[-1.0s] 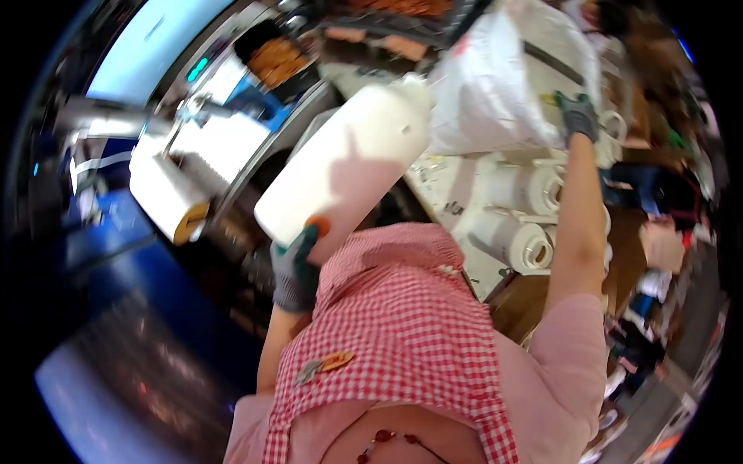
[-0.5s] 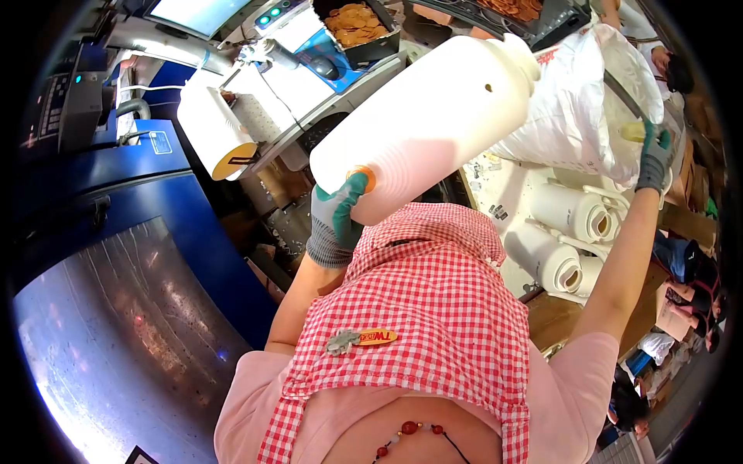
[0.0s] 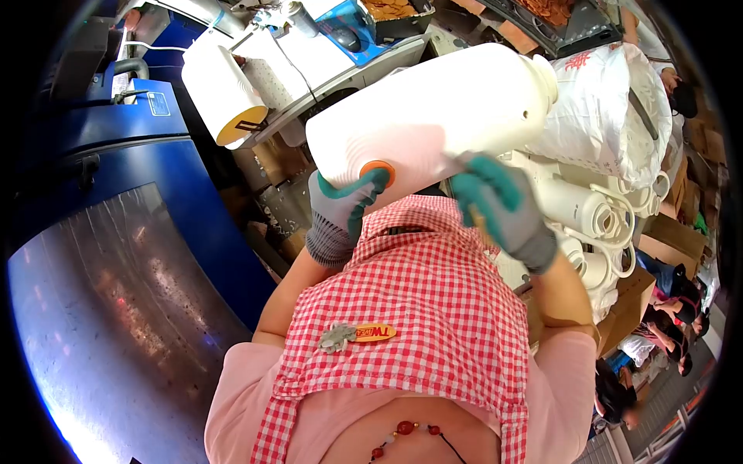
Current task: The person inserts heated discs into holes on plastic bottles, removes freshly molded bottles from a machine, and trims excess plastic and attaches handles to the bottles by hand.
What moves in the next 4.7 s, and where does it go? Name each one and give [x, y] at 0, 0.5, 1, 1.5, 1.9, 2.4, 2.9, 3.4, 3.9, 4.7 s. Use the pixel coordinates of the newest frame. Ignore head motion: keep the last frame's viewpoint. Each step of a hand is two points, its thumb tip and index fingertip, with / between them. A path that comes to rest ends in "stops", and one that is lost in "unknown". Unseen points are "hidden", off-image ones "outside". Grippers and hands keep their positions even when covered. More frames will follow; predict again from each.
white plastic bottle with orange disc: [430, 122] [424, 128] [426, 138] [429, 116] [453, 132] [424, 154] [413, 158] [395, 158] [361, 130] [380, 118]
small knife with yellow handle: [468, 191] [418, 197] [525, 163] [597, 144] [633, 136] stops
left hand: [378, 194]/[366, 180] [371, 197]/[364, 181] [393, 197]/[385, 185] [359, 172]/[358, 162] [365, 182]/[357, 156] [329, 184]/[345, 168] [328, 209]/[326, 188] [284, 191]/[319, 173] [290, 201]/[309, 175] [300, 191]/[324, 182]
right hand: [467, 183]/[454, 179] [413, 204]/[418, 207] [438, 214]/[441, 200] [643, 94]/[650, 90] [611, 92]/[564, 48] [566, 96]/[530, 68] [542, 85]/[512, 64] [500, 57]/[466, 47] [464, 50]/[448, 47] [481, 3]/outside

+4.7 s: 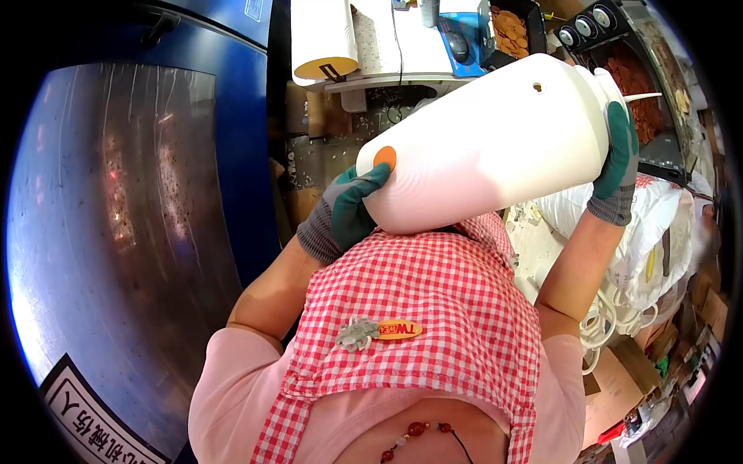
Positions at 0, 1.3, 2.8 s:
white plastic bottle with orange disc: [488, 144] [421, 108] [316, 171]
left hand: [383, 163]/[402, 166] [338, 141]/[369, 127] [303, 223]/[297, 213]
right hand: [612, 107]/[598, 85] [560, 87]/[582, 76] [350, 37]/[345, 7]

